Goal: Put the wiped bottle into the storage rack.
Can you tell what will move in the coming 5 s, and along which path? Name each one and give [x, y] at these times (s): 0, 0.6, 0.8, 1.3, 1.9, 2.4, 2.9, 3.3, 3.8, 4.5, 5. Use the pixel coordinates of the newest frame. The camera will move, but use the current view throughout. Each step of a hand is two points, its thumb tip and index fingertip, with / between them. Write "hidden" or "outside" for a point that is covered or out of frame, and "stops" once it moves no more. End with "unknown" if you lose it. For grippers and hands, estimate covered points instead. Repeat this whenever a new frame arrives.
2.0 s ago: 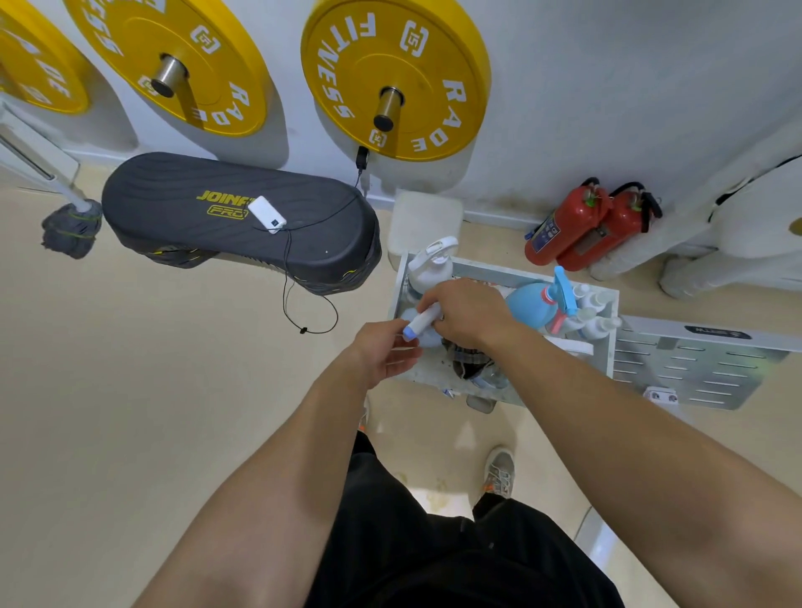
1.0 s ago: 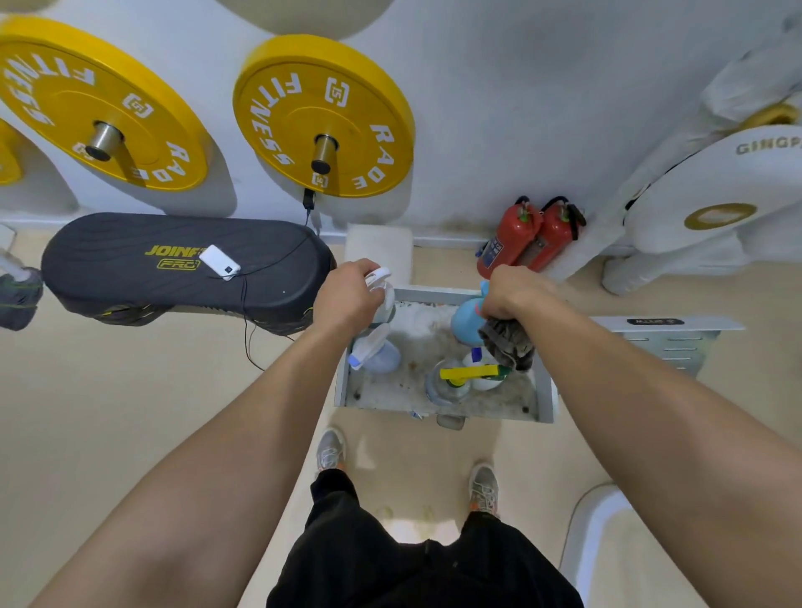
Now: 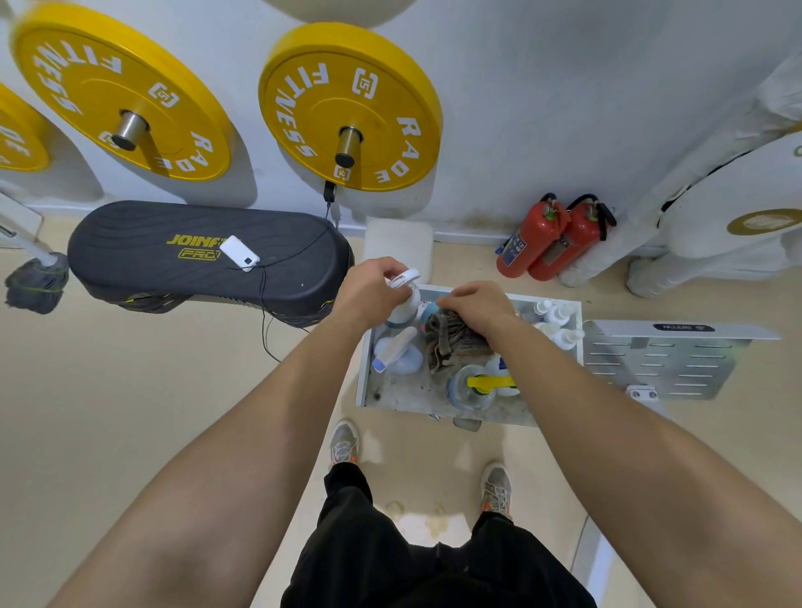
gray striped cloth: [452, 341] [498, 343] [492, 337] [494, 331] [526, 345] [560, 417] [488, 442] [456, 411] [440, 390] [462, 413] [469, 403]
bright blue spray bottle with pink trigger: [430, 313] [442, 324] [442, 325] [447, 321] [453, 318] stops
clear spray bottle with yellow-green trigger: [474, 386] [474, 386] [474, 386] [474, 386] [474, 386] [485, 396] [463, 385] [471, 365] [468, 355] [446, 367] [444, 361]
left hand: [407, 285]/[407, 275] [405, 339]/[380, 340] [404, 355]/[392, 338] [386, 354]/[384, 351] [425, 356]/[417, 337] [480, 379]/[485, 376] [449, 367]/[470, 357] [433, 406]/[453, 404] [437, 366]/[448, 365] [410, 384]/[403, 366] [441, 363]/[445, 354]
right hand: [435, 302]/[445, 303] [468, 309]/[451, 291] [467, 313]/[453, 302] [478, 316]/[456, 297] [489, 306]/[475, 278] [508, 385]/[510, 368] [466, 395]/[487, 398] [450, 374]/[453, 384] [440, 341]/[441, 355] [465, 362]/[469, 325] [471, 346]/[460, 342]

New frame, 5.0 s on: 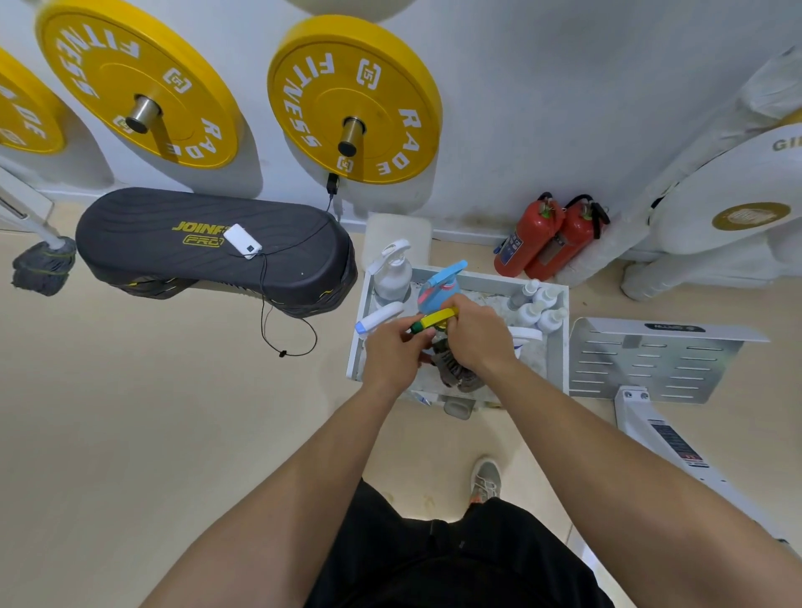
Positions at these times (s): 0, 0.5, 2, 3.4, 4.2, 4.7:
gray striped cloth: [454, 369] [453, 368] hidden [537, 373] [546, 367] [542, 366]
bright blue spray bottle with pink trigger: [439, 288] [439, 288] [451, 288] [466, 273] [445, 288] [445, 288]
white spray bottle with dark blue nozzle: [523, 341] [523, 341] [494, 303] [486, 302] stops
left hand: [428, 328]/[432, 321] [433, 327]/[433, 321] [439, 268]/[438, 254] [474, 284]/[473, 274] [543, 331]/[544, 325] [535, 337]/[533, 313]
right hand: [458, 314]/[447, 311] [460, 315]/[448, 315] [531, 299]/[509, 285] [534, 322]/[540, 326] [541, 325]/[548, 318] [544, 317]/[548, 322]

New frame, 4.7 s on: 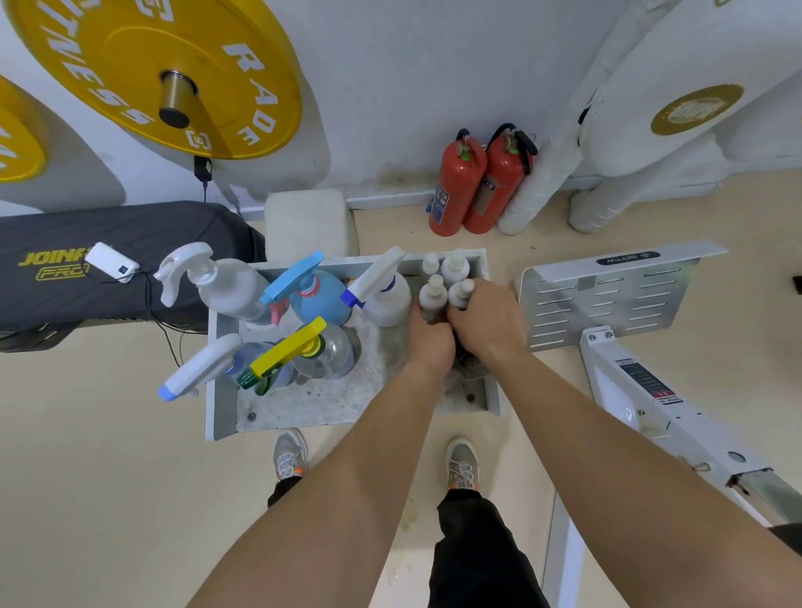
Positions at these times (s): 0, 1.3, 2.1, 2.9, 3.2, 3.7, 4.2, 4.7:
gray striped cloth: [467, 364] [462, 466] outside outside outside outside outside outside
left hand: [450, 329]/[446, 296] [432, 402]/[455, 426] [363, 585]/[349, 546] outside outside outside outside outside
right hand: [459, 299]/[466, 304] [438, 394]/[448, 416] [355, 552]/[377, 521] [268, 575]/[274, 594] outside/[221, 544] [157, 573]/outside outside outside

